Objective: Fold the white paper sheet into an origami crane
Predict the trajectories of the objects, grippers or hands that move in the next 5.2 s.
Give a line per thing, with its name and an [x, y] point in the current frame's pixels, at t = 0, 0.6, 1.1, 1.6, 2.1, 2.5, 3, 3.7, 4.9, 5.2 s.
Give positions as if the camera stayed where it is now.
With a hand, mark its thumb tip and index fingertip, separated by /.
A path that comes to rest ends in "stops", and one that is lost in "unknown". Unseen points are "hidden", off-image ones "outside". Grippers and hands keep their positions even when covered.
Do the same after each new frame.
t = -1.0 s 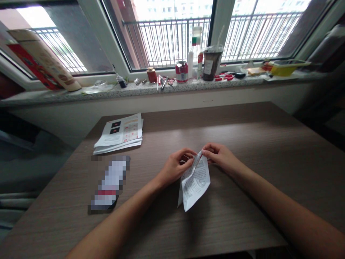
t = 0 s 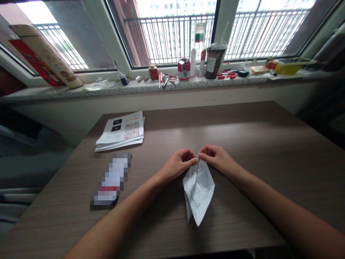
folded white printed paper: [198, 189] [200, 191] [197, 186] [192, 179] [193, 180] [191, 180] [193, 181] [191, 183] [192, 188] [194, 178]

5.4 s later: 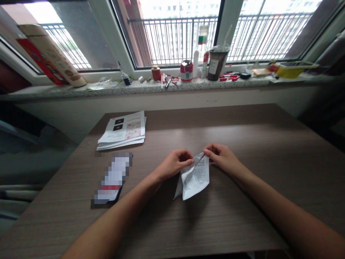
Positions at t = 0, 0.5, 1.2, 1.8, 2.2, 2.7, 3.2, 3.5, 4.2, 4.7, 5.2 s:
folded white printed paper: [195, 177] [196, 170] [199, 173] [204, 166] [202, 173] [201, 168] [201, 169] [200, 168] [201, 168] [200, 168] [201, 181]
left hand: [195, 162]/[193, 163] [194, 164]/[193, 161] [196, 164]/[195, 163] [191, 161]/[192, 157] [189, 155]/[191, 154] [185, 150]/[187, 147] [187, 149]/[187, 149] [186, 148]/[186, 145] [189, 153]/[188, 155] [189, 160]/[193, 160] [197, 164]/[197, 166]
right hand: [203, 150]/[204, 155] [204, 152]/[205, 154] [202, 161]/[204, 167] [204, 156]/[207, 161] [202, 164]/[201, 166] [201, 162]/[201, 165] [201, 162]/[201, 165] [201, 161]/[200, 164] [202, 161]/[201, 162] [204, 161]/[204, 165] [201, 168]/[203, 172]

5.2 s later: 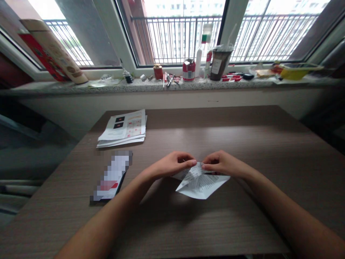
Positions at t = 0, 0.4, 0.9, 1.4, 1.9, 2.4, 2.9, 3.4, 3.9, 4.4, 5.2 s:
folded white printed paper: [201, 182] [196, 159] [195, 152] [197, 158] [196, 164] [196, 165] [197, 166] [195, 156] [194, 165] [196, 164] [198, 173]
left hand: [197, 164]/[197, 166] [189, 157]/[187, 155] [192, 157]/[188, 154] [187, 151]/[178, 131] [189, 159]/[192, 158] [188, 161]/[192, 160] [194, 166]/[193, 163] [189, 154]/[189, 154] [192, 154]/[192, 156] [193, 155]/[191, 157] [197, 160]/[195, 163]
right hand: [201, 168]/[203, 172] [213, 138]/[205, 150] [201, 154]/[198, 149] [205, 154]/[199, 154] [203, 158]/[195, 157] [202, 158]/[196, 157] [202, 161]/[197, 157] [207, 150]/[205, 144] [205, 152]/[206, 152] [211, 144]/[207, 144] [206, 147]/[204, 149]

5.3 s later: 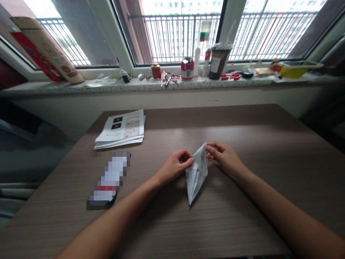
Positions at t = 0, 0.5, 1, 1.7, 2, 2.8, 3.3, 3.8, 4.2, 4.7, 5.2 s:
folded white printed paper: [197, 173] [197, 178] [195, 178] [196, 186] [199, 189] [194, 190] [192, 183] [192, 173] [194, 166] [193, 166] [190, 166]
left hand: [196, 160]/[193, 162] [198, 159]/[198, 159] [197, 161]/[199, 158] [197, 155]/[196, 157] [198, 155]/[196, 158] [197, 156]/[195, 158] [199, 162]/[198, 162] [197, 165]/[196, 161] [193, 164]/[194, 160] [187, 171]/[195, 162] [192, 192]/[193, 168]
right hand: [205, 148]/[203, 147] [202, 151]/[203, 153] [202, 149]/[201, 154] [197, 154]/[199, 159] [196, 155]/[200, 161] [196, 155]/[198, 158] [200, 150]/[201, 155] [205, 146]/[206, 152] [207, 151]/[209, 154] [197, 169]/[191, 155] [194, 174]/[187, 155]

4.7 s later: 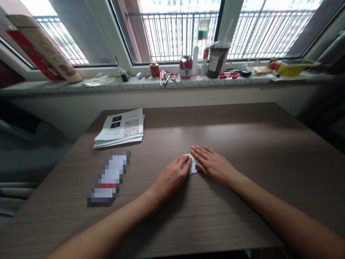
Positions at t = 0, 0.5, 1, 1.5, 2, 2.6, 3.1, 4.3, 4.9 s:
left hand: [186, 168]/[193, 160] [191, 189]/[192, 166] [186, 198]/[190, 172] [187, 190]/[194, 170] [184, 195]/[189, 171] [183, 195]/[187, 171] unknown
right hand: [195, 166]/[190, 153] [192, 171]/[185, 153] [195, 173]/[189, 153] [201, 164]/[198, 143] [195, 173]/[188, 155] [190, 174]/[184, 156] [195, 170]/[190, 151] [203, 163]/[198, 145] [208, 157]/[203, 154]

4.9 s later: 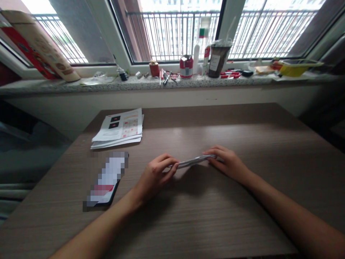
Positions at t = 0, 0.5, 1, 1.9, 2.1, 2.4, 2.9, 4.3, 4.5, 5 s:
left hand: [177, 166]/[180, 167] [181, 171]/[188, 163] [183, 177]/[190, 165] [186, 184]/[193, 171] [184, 181]/[189, 167] [178, 169]/[183, 165] [176, 163]/[178, 160] [186, 175]/[192, 167] [188, 174]/[192, 168] [188, 172]/[191, 170]
right hand: [209, 159]/[204, 156] [205, 157]/[202, 155] [205, 159]/[201, 154] [202, 167]/[196, 155] [203, 168]/[196, 161] [204, 163]/[198, 158] [206, 155]/[203, 154] [199, 172]/[194, 170] [198, 171]/[194, 169] [196, 173]/[194, 169]

